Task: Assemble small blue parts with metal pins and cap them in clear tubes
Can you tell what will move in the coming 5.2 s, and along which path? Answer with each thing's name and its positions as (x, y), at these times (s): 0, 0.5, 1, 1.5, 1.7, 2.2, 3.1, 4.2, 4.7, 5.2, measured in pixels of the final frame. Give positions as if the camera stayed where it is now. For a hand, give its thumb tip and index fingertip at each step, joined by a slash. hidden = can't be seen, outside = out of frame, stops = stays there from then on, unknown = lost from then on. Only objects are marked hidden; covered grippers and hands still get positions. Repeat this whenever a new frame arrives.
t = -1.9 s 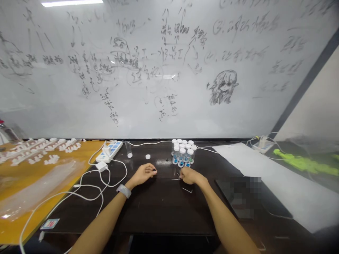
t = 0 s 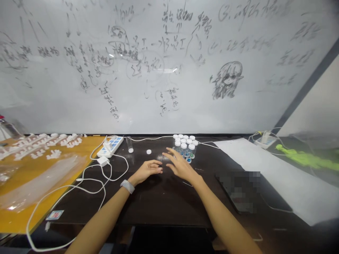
right hand: (169, 164)/(163, 155) (165, 197)/(165, 195) (165, 180)/(162, 182) (163, 164)/(161, 167) (163, 164)/(161, 167) (163, 164)/(161, 166) (163, 166)/(162, 169) (163, 164)/(161, 167) stops

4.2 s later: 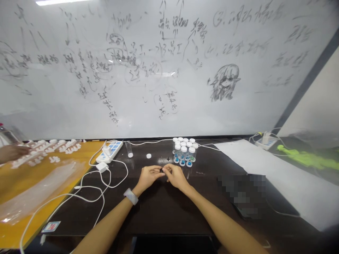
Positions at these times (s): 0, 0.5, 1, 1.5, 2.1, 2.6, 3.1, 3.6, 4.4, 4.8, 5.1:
small dark block part: (162, 171) (161, 170) (161, 169) (161, 170) (161, 170) (161, 171) (161, 170) (161, 170) (150, 162) (151, 163) (160, 167)
thin metal pin: hidden hidden hidden hidden hidden hidden hidden (159, 162) (145, 156) (145, 155) (159, 161)
left hand: (165, 175)/(162, 169) (164, 174)/(162, 168) (164, 174)/(162, 167) (164, 173)/(162, 168) (164, 174)/(163, 168) (164, 174)/(163, 168) (164, 174)/(162, 168) (164, 173)/(162, 168) (152, 165)/(149, 162) (153, 165)/(149, 162) (163, 170)/(161, 166)
right hand: (164, 168)/(162, 171) (163, 170)/(162, 170) (164, 168)/(162, 169) (164, 168)/(162, 170) (164, 168)/(162, 170) (164, 169)/(163, 172) (164, 170)/(162, 172) (170, 165)/(166, 166) (153, 163)/(151, 160) (153, 161)/(153, 164) (163, 166)/(162, 169)

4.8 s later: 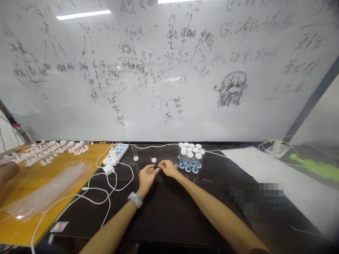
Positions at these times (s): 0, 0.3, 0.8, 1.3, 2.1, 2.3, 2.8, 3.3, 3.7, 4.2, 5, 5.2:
small dark block part: (157, 167) (166, 172) (169, 175) stops
thin metal pin: (151, 159) (165, 165) hidden hidden hidden hidden hidden hidden hidden hidden hidden hidden
left hand: (159, 169)/(155, 166) (169, 176)/(167, 171) (171, 179)/(169, 173) (171, 180)/(171, 173) (171, 180)/(170, 173) (172, 180)/(170, 174) (172, 180)/(171, 174) (171, 179)/(169, 174) (171, 179)/(170, 174) stops
right hand: (159, 166)/(158, 168) (169, 171)/(169, 174) (172, 173)/(170, 175) (172, 173)/(170, 176) (172, 175)/(171, 178) (172, 174)/(171, 178) (171, 175)/(170, 177) (171, 175)/(170, 176) (171, 175)/(170, 176) (174, 176)/(173, 179) stops

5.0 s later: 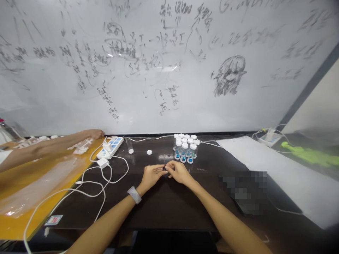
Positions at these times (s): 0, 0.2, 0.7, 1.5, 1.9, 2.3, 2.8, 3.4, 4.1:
L-shaped metal hex key: hidden hidden hidden hidden hidden hidden (181, 183) (167, 168) hidden
right hand: (166, 167)/(166, 169) (166, 167)/(166, 169) (166, 167)/(166, 170) (167, 167)/(165, 171) (168, 167)/(165, 169) (169, 165)/(166, 166) (185, 183)/(184, 186) (168, 168)/(167, 168) (168, 167)/(167, 169)

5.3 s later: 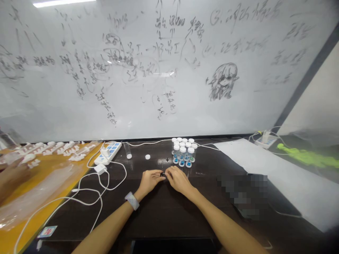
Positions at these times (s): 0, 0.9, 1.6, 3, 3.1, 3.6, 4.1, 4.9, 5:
small dark block part: (163, 174) (163, 174) (163, 174) (163, 173) (163, 173) (163, 173) (162, 172) (152, 166) (153, 165)
thin metal pin: hidden (163, 166) (163, 166) (163, 166) (163, 166) (162, 165) (161, 165) (143, 161) (143, 161)
L-shaped metal hex key: hidden hidden hidden hidden hidden hidden (165, 173) (159, 180) (159, 180)
left hand: (166, 178)/(163, 172) (166, 178)/(164, 172) (166, 178)/(164, 172) (166, 178)/(164, 172) (166, 178)/(164, 172) (165, 177)/(163, 171) (163, 175)/(161, 170) (153, 165)/(150, 164) (153, 165)/(151, 164)
right hand: (167, 173)/(166, 175) (167, 173)/(166, 175) (168, 173)/(166, 174) (167, 173)/(165, 174) (167, 172)/(166, 175) (168, 172)/(164, 172) (166, 172)/(166, 175) (163, 174)/(164, 170) (163, 168)/(165, 165)

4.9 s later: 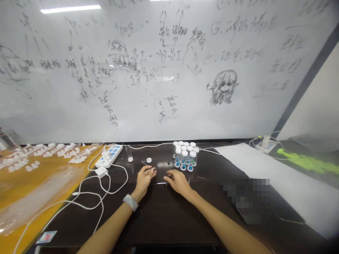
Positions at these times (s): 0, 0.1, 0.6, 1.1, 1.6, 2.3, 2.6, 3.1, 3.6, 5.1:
small black knob screw: (169, 163) (169, 163) (159, 167) (161, 169) stops
right hand: (165, 178)/(166, 174) (165, 171)/(167, 168) (159, 165)/(161, 166) (161, 170)/(161, 166) (162, 170)/(162, 168) (164, 167)/(162, 174) (163, 170)/(161, 168) (164, 169)/(163, 172) stops

